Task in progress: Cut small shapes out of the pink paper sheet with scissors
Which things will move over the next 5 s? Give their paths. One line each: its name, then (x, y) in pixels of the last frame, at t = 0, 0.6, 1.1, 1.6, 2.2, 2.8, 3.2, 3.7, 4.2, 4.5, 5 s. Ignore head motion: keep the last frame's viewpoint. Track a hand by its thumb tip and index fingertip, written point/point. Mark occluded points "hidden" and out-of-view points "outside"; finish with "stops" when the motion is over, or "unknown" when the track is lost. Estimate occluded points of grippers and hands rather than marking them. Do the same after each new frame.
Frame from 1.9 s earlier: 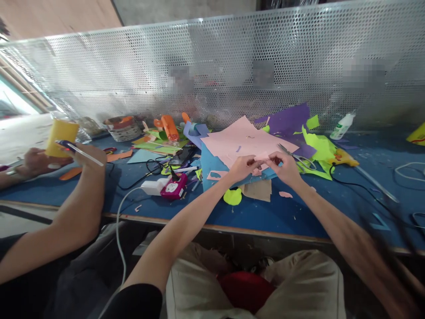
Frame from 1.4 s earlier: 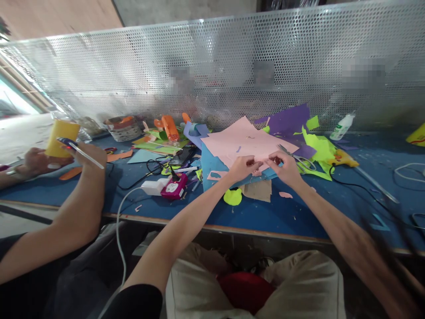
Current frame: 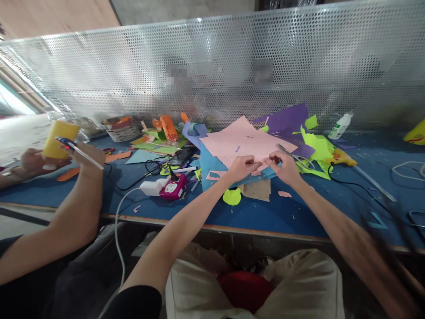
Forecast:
metal scissors: (284, 150) (284, 150) (284, 150) (286, 151) (288, 142) (264, 164) (263, 163) (262, 163) (262, 162) stops
small pink paper piece: (261, 159) (259, 156) (260, 156) (253, 151) (242, 144) (241, 143) (244, 144) (244, 144) (247, 146) (246, 145) (252, 148)
left hand: (263, 162)/(250, 169) (261, 161)/(257, 160) (263, 161)/(263, 165) (255, 154)/(255, 162) (246, 146)/(247, 155) (247, 146)/(249, 154) (251, 148)/(252, 156) (253, 150)/(252, 159) (255, 152)/(251, 161) (249, 146)/(246, 158) (255, 152)/(253, 163)
right hand: (266, 160)/(270, 163) (267, 158)/(269, 163) (266, 159)/(270, 165) (285, 154)/(288, 155) (289, 152)/(297, 145) (259, 171)/(262, 173) (260, 170)/(261, 174) (258, 171)/(262, 174) (257, 170)/(265, 175) (256, 169)/(264, 175) (267, 169)/(267, 177)

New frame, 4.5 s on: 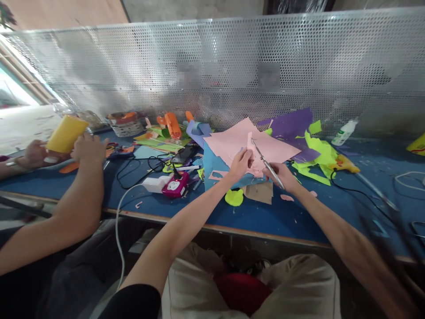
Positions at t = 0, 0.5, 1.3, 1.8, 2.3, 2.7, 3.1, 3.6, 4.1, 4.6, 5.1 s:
metal scissors: (266, 164) (269, 164) (270, 169) (287, 153) (281, 156) (274, 160) (269, 167) (263, 165) (281, 168) (278, 162) (274, 156)
small pink paper piece: (251, 146) (257, 149) (255, 162) (244, 158) (248, 157) (249, 156) (247, 157) (245, 158) (257, 161) (246, 149) (248, 138)
left hand: (254, 147)/(250, 160) (260, 154)/(257, 164) (260, 161)/(252, 170) (249, 155)/(246, 158) (255, 156)/(248, 161) (255, 154)/(245, 163) (253, 158)/(244, 163) (251, 155)/(246, 163) (261, 159)/(258, 168) (250, 147)/(250, 154) (251, 137)/(250, 147)
right hand: (260, 171)/(267, 177) (271, 172)/(270, 179) (264, 176)/(275, 181) (277, 159)/(286, 164) (274, 162)/(282, 170) (270, 170)/(280, 173) (269, 176)/(279, 176) (265, 173)/(275, 173) (281, 176)/(289, 175) (277, 170)/(288, 170) (270, 166)/(273, 164)

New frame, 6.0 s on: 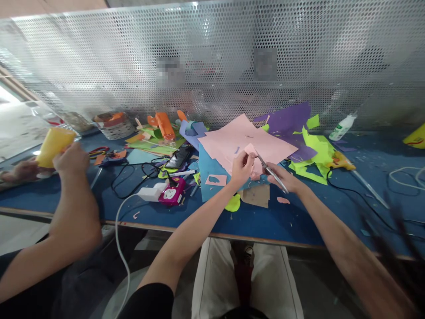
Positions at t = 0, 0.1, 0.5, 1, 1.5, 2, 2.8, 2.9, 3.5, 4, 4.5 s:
right hand: (265, 177)/(266, 176) (265, 177)/(266, 176) (266, 176)/(262, 176) (265, 175)/(267, 177) (264, 174)/(268, 175) (262, 172)/(267, 174) (260, 171)/(267, 176) (259, 172)/(267, 176) (262, 175)/(267, 176) (267, 176)/(271, 176) (264, 171)/(275, 173)

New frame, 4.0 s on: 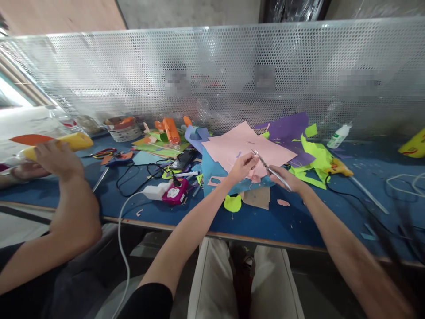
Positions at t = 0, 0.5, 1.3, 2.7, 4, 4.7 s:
metal scissors: (269, 168) (268, 167) (321, 150) hidden (289, 166) (285, 156)
left hand: (260, 157)/(254, 166) (261, 160)/(253, 167) (260, 176)/(257, 180) stops
right hand: (267, 178)/(272, 178) (265, 173)/(276, 176) (299, 151)/(300, 157) unknown

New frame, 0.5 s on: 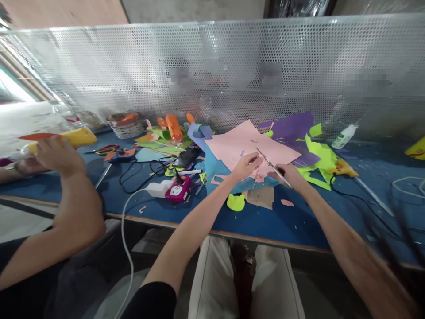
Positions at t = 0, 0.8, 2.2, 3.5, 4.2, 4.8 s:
metal scissors: (272, 166) (327, 150) hidden (293, 165) (288, 155) (294, 156)
left hand: (265, 158)/(257, 166) (263, 175)/(259, 179) stops
right hand: (268, 172)/(279, 176) (304, 150)/(304, 157) unknown

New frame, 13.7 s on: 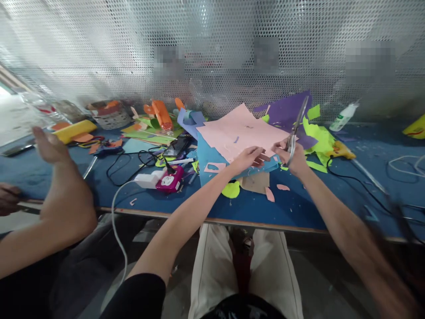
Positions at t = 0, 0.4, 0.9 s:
right hand: (272, 147)/(285, 150) (269, 148)/(281, 152) (267, 148)/(271, 149)

